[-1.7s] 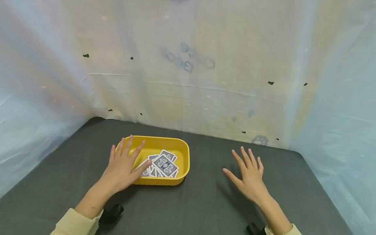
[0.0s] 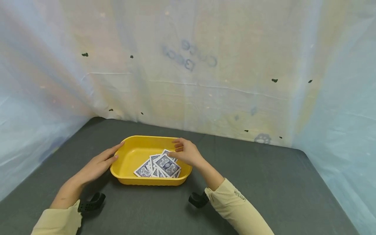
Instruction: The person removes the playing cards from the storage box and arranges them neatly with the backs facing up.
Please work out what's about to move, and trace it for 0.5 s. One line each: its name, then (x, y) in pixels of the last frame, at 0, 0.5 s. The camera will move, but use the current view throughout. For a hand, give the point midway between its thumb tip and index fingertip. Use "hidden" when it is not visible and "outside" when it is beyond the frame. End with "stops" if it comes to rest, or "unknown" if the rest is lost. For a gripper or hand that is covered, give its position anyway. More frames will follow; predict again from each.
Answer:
right hand: (167, 149) (159, 159)

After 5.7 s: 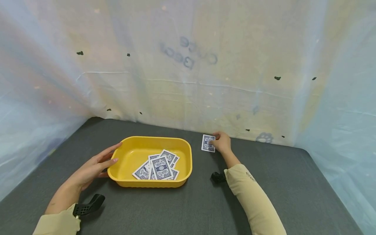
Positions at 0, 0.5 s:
right hand: (209, 138) (189, 130)

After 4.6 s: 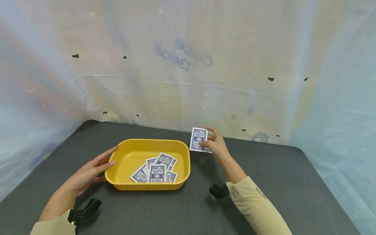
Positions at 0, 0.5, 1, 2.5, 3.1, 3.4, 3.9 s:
blue-backed playing card: (199, 139) (213, 141) (220, 143) (225, 147) stops
right hand: (200, 135) (214, 136) (221, 139) (227, 146) (220, 141) (212, 137) (187, 134)

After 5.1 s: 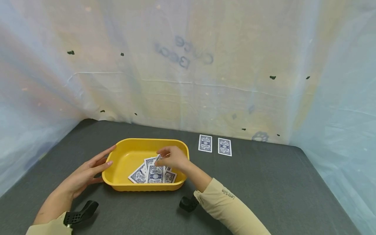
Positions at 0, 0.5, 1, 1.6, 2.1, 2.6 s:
blue-backed playing card: (156, 174) (155, 174) (157, 173) (152, 172) (151, 170) (153, 160)
right hand: (153, 161) (153, 171) (153, 174) (148, 171) (148, 170) (151, 157)

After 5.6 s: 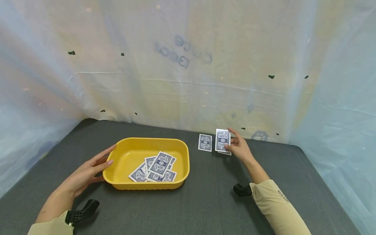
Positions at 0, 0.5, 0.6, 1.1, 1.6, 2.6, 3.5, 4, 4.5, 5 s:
blue-backed playing card: (223, 140) (229, 141) (231, 142) (236, 143) (242, 145) (245, 148) stops
right hand: (225, 137) (231, 138) (232, 138) (238, 140) (245, 142) (248, 146) (243, 145) (230, 136) (218, 131) (199, 130)

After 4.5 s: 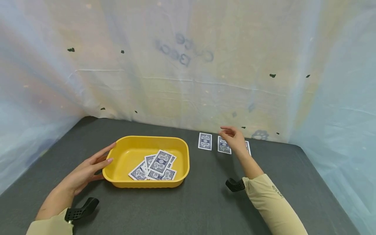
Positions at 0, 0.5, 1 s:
right hand: (218, 130) (199, 129) (186, 131)

